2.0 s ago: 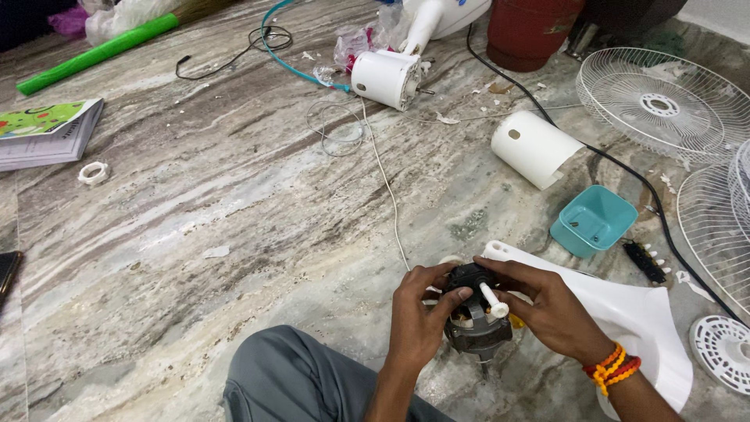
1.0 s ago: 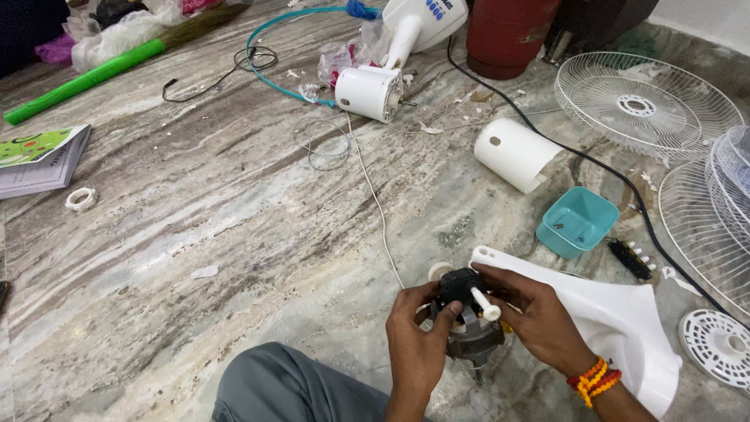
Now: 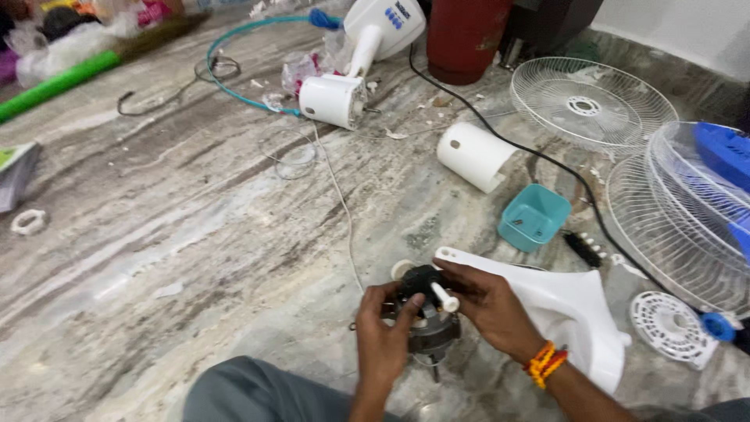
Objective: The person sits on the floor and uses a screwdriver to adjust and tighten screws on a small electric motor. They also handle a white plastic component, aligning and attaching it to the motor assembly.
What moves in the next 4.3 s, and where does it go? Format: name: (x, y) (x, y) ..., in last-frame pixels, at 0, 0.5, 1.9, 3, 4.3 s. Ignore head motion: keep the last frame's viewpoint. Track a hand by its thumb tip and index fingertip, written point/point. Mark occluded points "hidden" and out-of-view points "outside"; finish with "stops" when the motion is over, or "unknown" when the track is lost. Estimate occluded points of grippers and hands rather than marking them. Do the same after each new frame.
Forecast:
small electric motor with black gearbox: (427, 315) (395, 329) (396, 322) (395, 319) (403, 320)
teal plastic container: (534, 217) (534, 217) (534, 217) (534, 217) (506, 219)
left hand: (412, 301)/(399, 292) (386, 312)/(375, 301) (384, 308)/(370, 297) (385, 307)/(371, 296) (392, 309)/(376, 294)
right hand: (443, 305)/(432, 267) (409, 305)/(398, 273) (425, 339)/(422, 322) (403, 360)/(420, 310) (504, 250)/(507, 239)

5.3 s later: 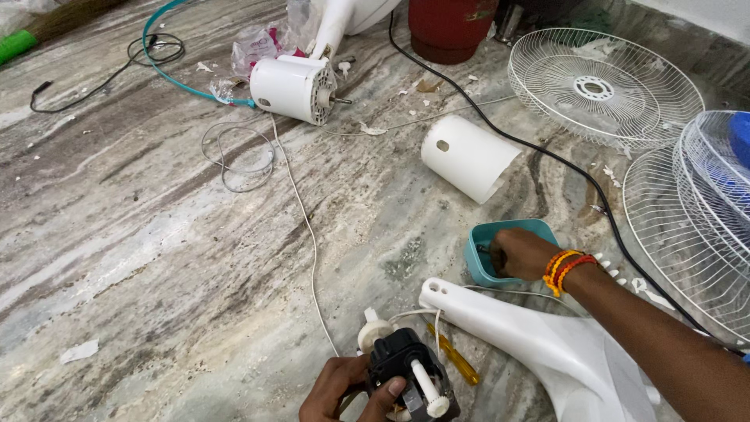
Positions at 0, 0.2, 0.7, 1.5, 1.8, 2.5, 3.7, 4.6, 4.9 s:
small electric motor with black gearbox: (410, 383) (409, 380) (413, 380) (411, 404) (408, 409) (410, 411) (412, 411) (407, 405) (410, 400)
left hand: (397, 374)/(376, 351) (397, 373)/(375, 352) (398, 372)/(377, 349) (396, 381)/(375, 354) (395, 385)/(377, 361) (397, 387)/(379, 362) (396, 384)/(380, 361) (383, 369)/(377, 357) (386, 370)/(379, 357)
right hand: (504, 270)/(502, 269) (508, 267)/(501, 267) (500, 251)/(499, 247) (400, 391)/(386, 373) (390, 392)/(381, 382) (386, 384)/(380, 368) (384, 384)/(383, 370) (420, 312)/(411, 297) (454, 331)/(450, 321)

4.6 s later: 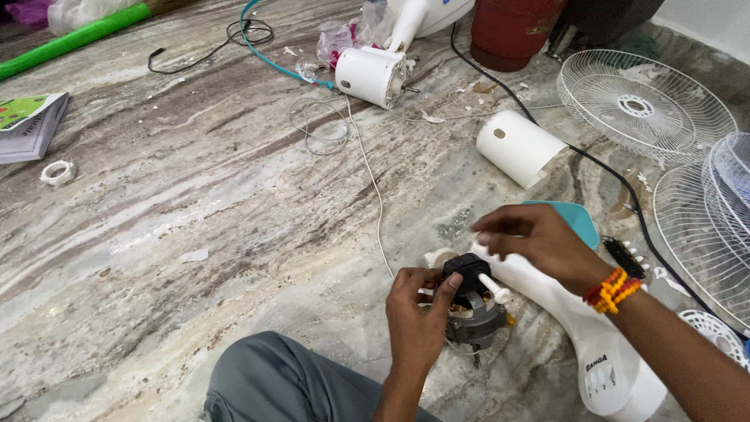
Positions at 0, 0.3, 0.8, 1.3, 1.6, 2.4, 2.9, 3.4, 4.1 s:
yellow-handled screwdriver: (510, 318) (510, 318) (531, 306) (561, 289) (513, 313) (509, 305) (502, 300) (493, 296) (487, 293)
right hand: (487, 241)/(477, 233) (497, 280)/(493, 275) (502, 313)/(508, 296) (572, 311)/(566, 292) (511, 329)/(515, 309) (500, 317)/(512, 295) (496, 314)/(506, 295) (490, 305)/(518, 306) (494, 313)/(505, 302)

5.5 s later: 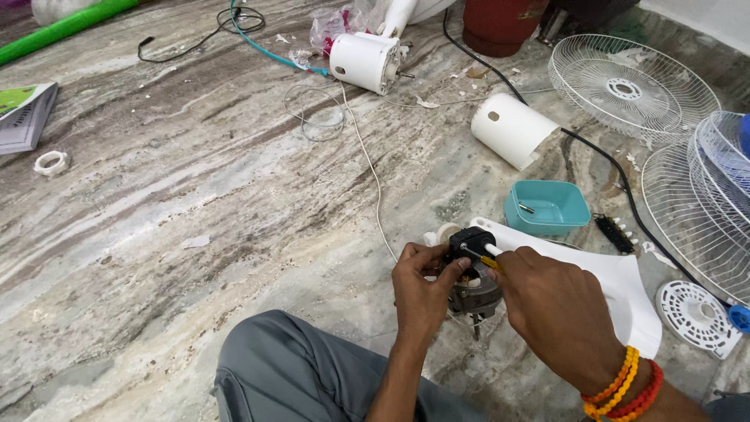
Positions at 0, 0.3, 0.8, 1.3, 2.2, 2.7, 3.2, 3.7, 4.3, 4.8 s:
right hand: (491, 278)/(506, 274) (494, 282)/(498, 263) (491, 271)/(508, 281) (497, 284)/(507, 278) (496, 284)/(500, 275) (492, 265)/(494, 273) (495, 277)/(508, 279) (493, 278)/(506, 268) (492, 255)/(502, 267) (506, 285)/(510, 277)

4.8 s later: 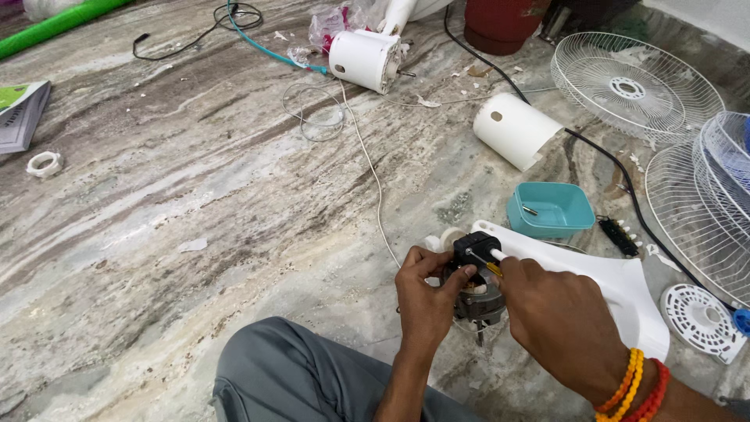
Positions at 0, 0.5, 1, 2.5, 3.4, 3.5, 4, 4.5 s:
right hand: (512, 293)/(517, 284) (499, 289)/(515, 273) (496, 273)/(513, 279) (522, 303)/(509, 276) (523, 304)/(504, 274) (522, 300)/(507, 275) (496, 266)/(507, 275) (497, 262)/(501, 278)

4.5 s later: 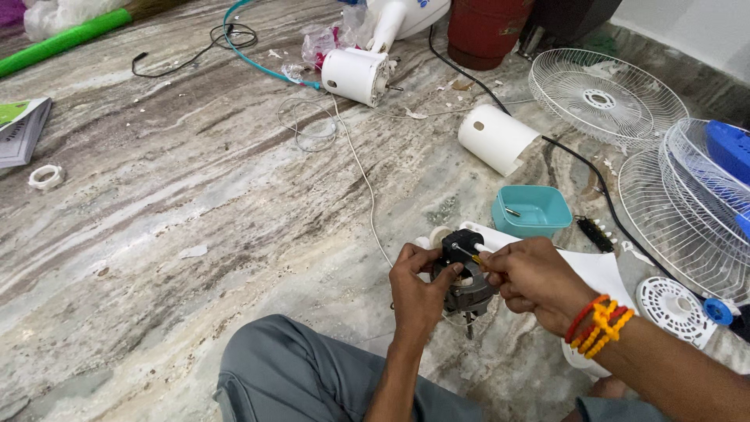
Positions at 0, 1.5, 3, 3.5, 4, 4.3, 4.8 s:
yellow-handled screwdriver: (477, 259) (476, 261) (500, 298) stops
small silver screw: (455, 246) (454, 246) (430, 259) (432, 266) stops
left hand: (463, 267)/(447, 251) (459, 264)/(444, 249) (443, 259)/(429, 243) (443, 266)/(427, 247) stops
right hand: (483, 256)/(487, 270) (479, 263)/(487, 267) (521, 230)/(521, 225) (509, 220)/(499, 206) (507, 219)/(504, 215) (505, 221)/(503, 217) (523, 203)/(516, 202)

